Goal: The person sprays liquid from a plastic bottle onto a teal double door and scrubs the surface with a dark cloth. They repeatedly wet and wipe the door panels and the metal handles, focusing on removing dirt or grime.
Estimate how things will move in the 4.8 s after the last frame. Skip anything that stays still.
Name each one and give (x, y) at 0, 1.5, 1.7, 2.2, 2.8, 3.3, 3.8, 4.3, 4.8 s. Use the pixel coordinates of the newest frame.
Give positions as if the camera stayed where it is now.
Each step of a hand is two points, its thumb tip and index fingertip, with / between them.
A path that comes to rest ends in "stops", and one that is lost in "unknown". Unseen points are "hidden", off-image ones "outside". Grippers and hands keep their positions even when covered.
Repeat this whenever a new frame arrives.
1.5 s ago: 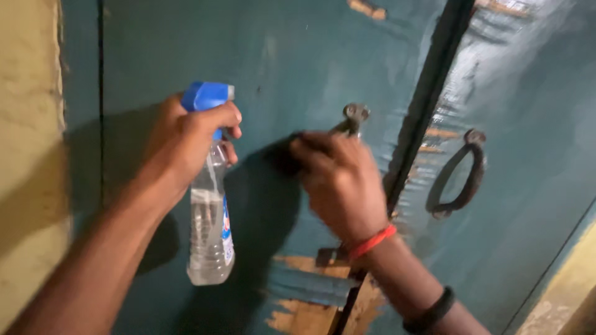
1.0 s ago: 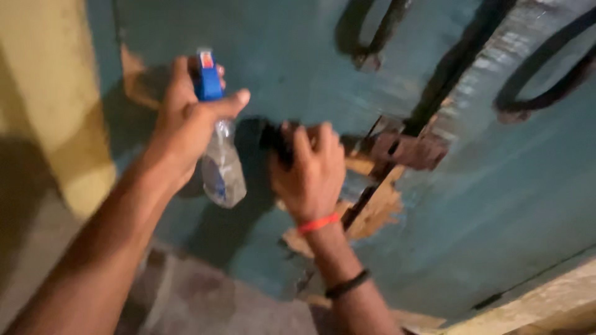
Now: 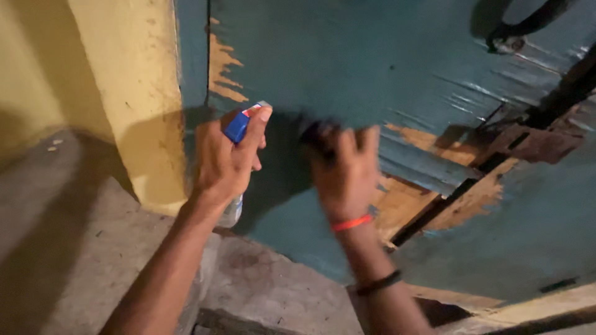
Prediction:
clear spray bottle with blue nozzle: (236, 167) (248, 208) (285, 202) (317, 196) (372, 196) (356, 196) (365, 170) (358, 195) (336, 216)
dark cloth: (321, 138) (316, 154) (325, 134) (323, 127) (256, 71) outside outside outside (274, 73)
left hand: (265, 113)/(265, 125) (305, 143)/(293, 157) (332, 133)/(324, 152) (328, 145)/(327, 142) (268, 88)/(255, 62) (267, 32)/outside (270, 42)/(282, 9) outside (258, 106)/(290, 89)
right hand: (310, 151)/(328, 138) (310, 171)/(315, 142) (326, 151)/(336, 123) (297, 206)/(324, 172) (369, 151)/(361, 144) (348, 172)/(345, 157) (369, 111)/(347, 134) (350, 144)/(336, 152) (320, 160)/(306, 174)

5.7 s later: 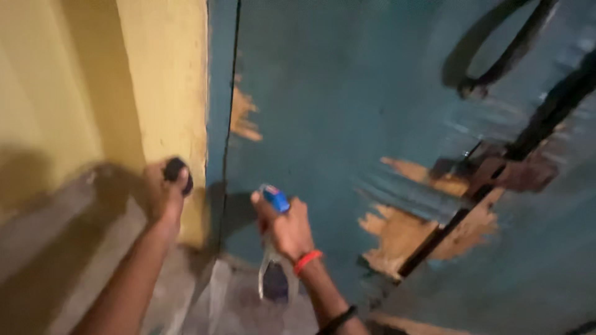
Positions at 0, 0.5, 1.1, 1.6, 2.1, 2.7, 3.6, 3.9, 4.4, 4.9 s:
clear spray bottle with blue nozzle: (274, 247) (274, 227) (311, 230) (348, 246) (347, 263) (332, 259) (341, 265) (391, 226) outside outside
dark cloth: (177, 175) (192, 115) (250, 111) (281, 197) (272, 196) (281, 167) (272, 203) (269, 159) outside outside
left hand: (191, 167)/(186, 167) (207, 120)/(185, 102) (264, 111)/(239, 94) (283, 210)/(281, 188) (280, 213)/(277, 193) (288, 182)/(281, 163) (271, 216)/(275, 200) (285, 161)/(277, 145) outside unknown
right hand: (254, 191)/(263, 224) (249, 167)/(251, 188) (301, 169)/(296, 186) (339, 183)/(332, 201) (337, 204)/(337, 234) (320, 206)/(318, 226) (332, 210)/(331, 225) (384, 148)/(371, 177) unknown

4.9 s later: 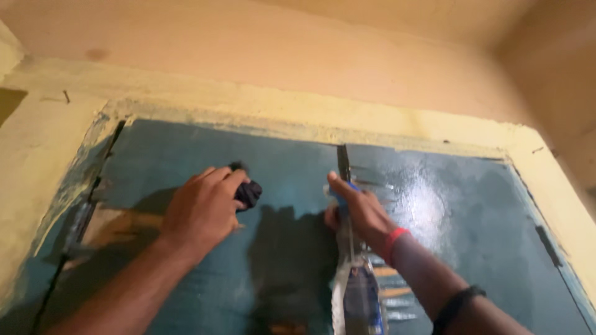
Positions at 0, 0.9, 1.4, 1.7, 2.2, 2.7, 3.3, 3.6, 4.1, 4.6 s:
clear spray bottle with blue nozzle: (356, 268) (367, 270) (374, 268) (372, 270) (370, 271) (352, 277) (340, 308) (308, 298) (258, 286) (221, 280)
dark cloth: (245, 191) (248, 179) (302, 223) (261, 146) (215, 148) (267, 240) (270, 218) (267, 216) (265, 216) (272, 232)
left hand: (241, 216)/(244, 184) (248, 193)/(247, 169) (284, 222)/(300, 218) (263, 158)/(263, 139) (216, 156)/(213, 134) (254, 254)/(275, 235) (267, 257)/(287, 210) (308, 267)/(307, 221) (289, 269)/(265, 218) (246, 249)/(245, 212)
right hand: (332, 174)/(327, 202) (332, 182)/(330, 197) (332, 180)/(330, 196) (329, 182)/(327, 196) (328, 185)/(328, 201) (330, 179)/(328, 207) (325, 193)/(321, 217) (315, 182)/(305, 219) (284, 209)/(287, 217) (271, 274)/(264, 238)

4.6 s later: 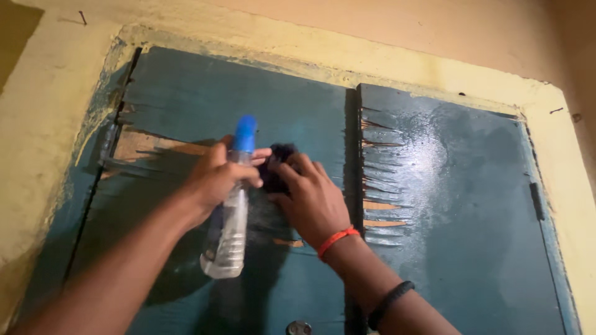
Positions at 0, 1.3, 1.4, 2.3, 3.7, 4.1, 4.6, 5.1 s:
clear spray bottle with blue nozzle: (233, 203) (277, 178) (268, 168) (302, 264) outside outside outside outside
dark cloth: (279, 166) (407, 145) (405, 145) (417, 241) outside outside outside outside
left hand: (255, 178)/(255, 147) (328, 121)/(315, 139) (332, 116)/(316, 132) (378, 203)/(352, 220) outside outside outside outside
right hand: (276, 202)/(272, 170) (410, 163)/(406, 140) (407, 167)/(405, 145) (417, 256)/(415, 239) outside outside outside outside

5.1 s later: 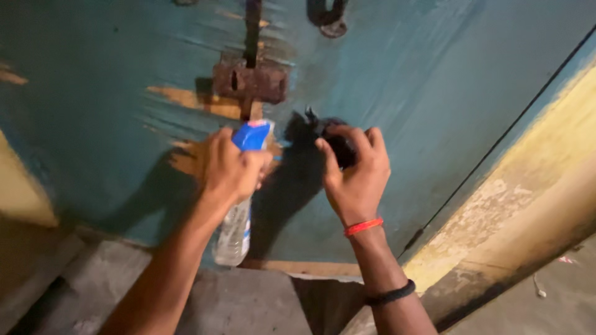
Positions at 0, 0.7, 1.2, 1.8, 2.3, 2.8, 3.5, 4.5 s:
clear spray bottle with blue nozzle: (240, 197) (231, 210) (204, 193) (213, 202) outside outside outside outside
dark cloth: (335, 141) (329, 162) (294, 159) (290, 245) outside hidden outside hidden
left hand: (265, 150)/(254, 148) (261, 177)/(246, 173) (230, 149)/(222, 161) (231, 154)/(215, 149) outside unknown
right hand: (322, 149)/(333, 142) (315, 158)/(326, 146) (277, 163)/(288, 152) (282, 248)/(275, 241) outside unknown

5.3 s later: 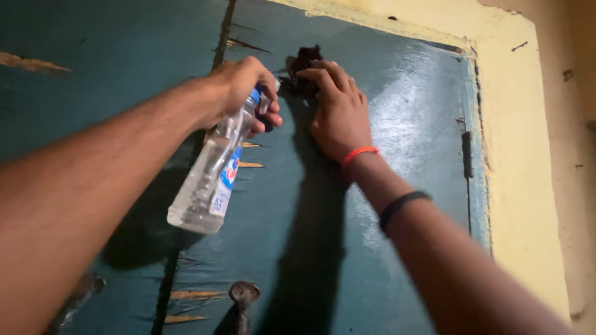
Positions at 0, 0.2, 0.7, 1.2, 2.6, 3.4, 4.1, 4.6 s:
clear spray bottle with blue nozzle: (223, 158) (169, 162) outside (39, 166) (88, 178) (57, 211) outside outside
dark cloth: (304, 73) (306, 70) (274, 82) (263, 94) (149, 110) (125, 162) outside outside
left hand: (273, 89)/(272, 107) (231, 91)/(232, 107) (78, 37)/(75, 59) (106, 95)/(109, 113) (112, 104)/(132, 122) (100, 126)/(115, 146) outside outside
right hand: (323, 103)/(304, 71) (307, 102)/(307, 74) (275, 107)/(267, 85) (262, 126)/(260, 100) (160, 132)/(145, 112) (121, 177)/(116, 161) outside outside

